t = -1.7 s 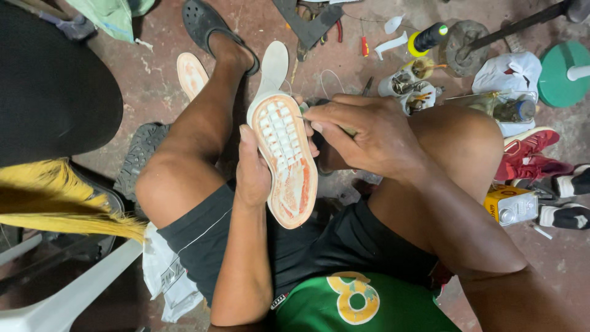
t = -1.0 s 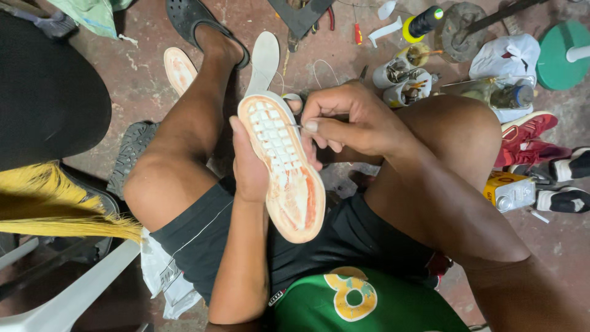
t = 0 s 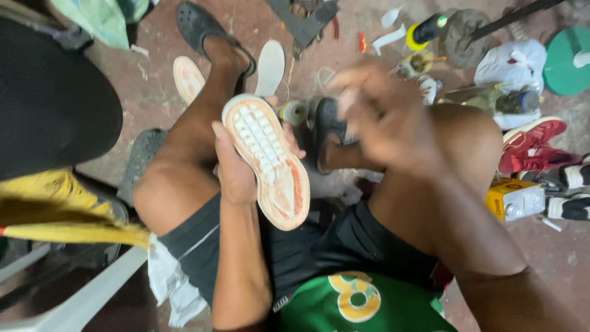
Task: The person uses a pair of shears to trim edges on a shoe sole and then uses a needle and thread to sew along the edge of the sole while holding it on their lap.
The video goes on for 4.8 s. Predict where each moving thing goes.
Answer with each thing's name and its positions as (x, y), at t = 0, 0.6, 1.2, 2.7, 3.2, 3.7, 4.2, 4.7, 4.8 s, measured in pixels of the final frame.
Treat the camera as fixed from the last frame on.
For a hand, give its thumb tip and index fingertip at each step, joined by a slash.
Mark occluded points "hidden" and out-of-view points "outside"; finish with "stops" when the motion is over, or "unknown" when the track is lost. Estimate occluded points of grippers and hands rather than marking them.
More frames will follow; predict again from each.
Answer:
white and orange shoe sole: (268, 161) (281, 167) (291, 170) (290, 173) (304, 167) (277, 164) (277, 165) (287, 169) (293, 169)
wooden-handled stitching awl: (355, 113) (327, 129) (334, 120) (328, 134) (373, 125) (333, 125) (325, 128) (333, 140) (343, 137)
left hand: (209, 121)/(272, 99) (236, 135)/(291, 109) (241, 123)/(305, 110) (246, 132)/(304, 120) (260, 120)/(328, 114) (228, 121)/(291, 107) (237, 131)/(289, 111) (242, 121)/(305, 114) (250, 122)/(311, 117)
right hand: (347, 101)/(337, 92) (317, 132)/(305, 116) (314, 122)/(312, 117) (314, 134)/(313, 129) (384, 100)/(381, 117) (321, 124)/(309, 110) (313, 125)/(300, 112) (318, 127)/(315, 136) (332, 120)/(325, 126)

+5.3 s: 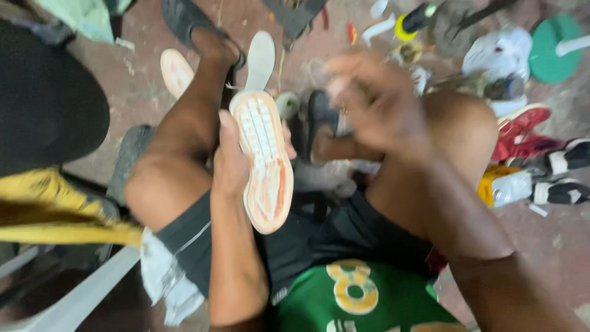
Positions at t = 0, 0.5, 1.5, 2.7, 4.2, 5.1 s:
white and orange shoe sole: (264, 161) (275, 161) (283, 163) (292, 172) (279, 173) (287, 174)
wooden-handled stitching awl: (358, 97) (327, 119) (335, 121) (334, 126) (328, 122) (342, 128)
left hand: (217, 109)/(274, 97) (236, 120)/(291, 120) (244, 126)/(296, 119) (253, 110)/(311, 100) (256, 125)/(300, 122) (264, 129)/(305, 122)
right hand: (339, 92)/(332, 80) (312, 116)/(299, 102) (322, 119)/(309, 107) (319, 102)/(320, 122) (318, 126)/(315, 117) (330, 130)/(320, 119)

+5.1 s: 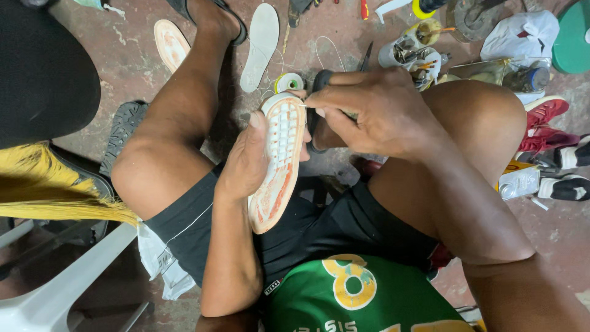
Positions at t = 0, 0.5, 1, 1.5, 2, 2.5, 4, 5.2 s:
white and orange shoe sole: (279, 162) (279, 160) (277, 162) (278, 171) (283, 155) (245, 151) (273, 161) (286, 165)
wooden-handled stitching awl: (337, 111) (341, 105) (338, 112) (336, 106) (330, 102) (399, 60) (332, 110) (343, 117)
left hand: (251, 114)/(298, 104) (242, 109)/(299, 97) (243, 117)/(298, 101) (245, 109)/(302, 109) (246, 96)/(306, 79) (191, 97)/(252, 82) (234, 107)/(295, 114) (263, 116)/(311, 136)
right hand: (325, 113)/(313, 101) (324, 110)/(310, 98) (324, 115)/(309, 100) (319, 120)/(314, 115) (313, 87)/(317, 102) (410, 22)/(402, 12) (318, 110)/(303, 91) (324, 111)/(334, 117)

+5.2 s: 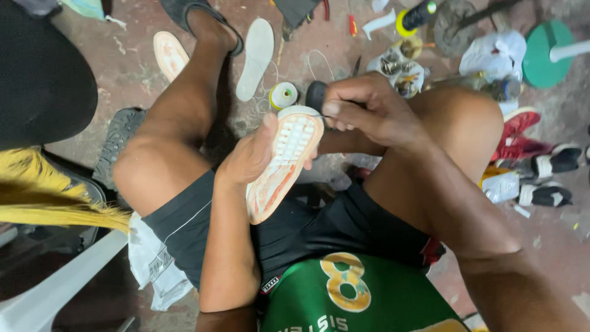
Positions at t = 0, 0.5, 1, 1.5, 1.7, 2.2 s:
wooden-handled stitching awl: (343, 118) (370, 78) (340, 108) (339, 114) (338, 116) (389, 104)
left hand: (266, 114)/(311, 136) (246, 103)/(295, 116) (259, 107)/(301, 123) (267, 112)/(303, 120) (267, 111)/(307, 124) (276, 115)/(315, 135)
right hand: (326, 110)/(334, 118) (352, 73)/(354, 73) (327, 111)/(324, 100) (327, 118)/(324, 106) (321, 120)/(328, 116) (376, 88)/(376, 103)

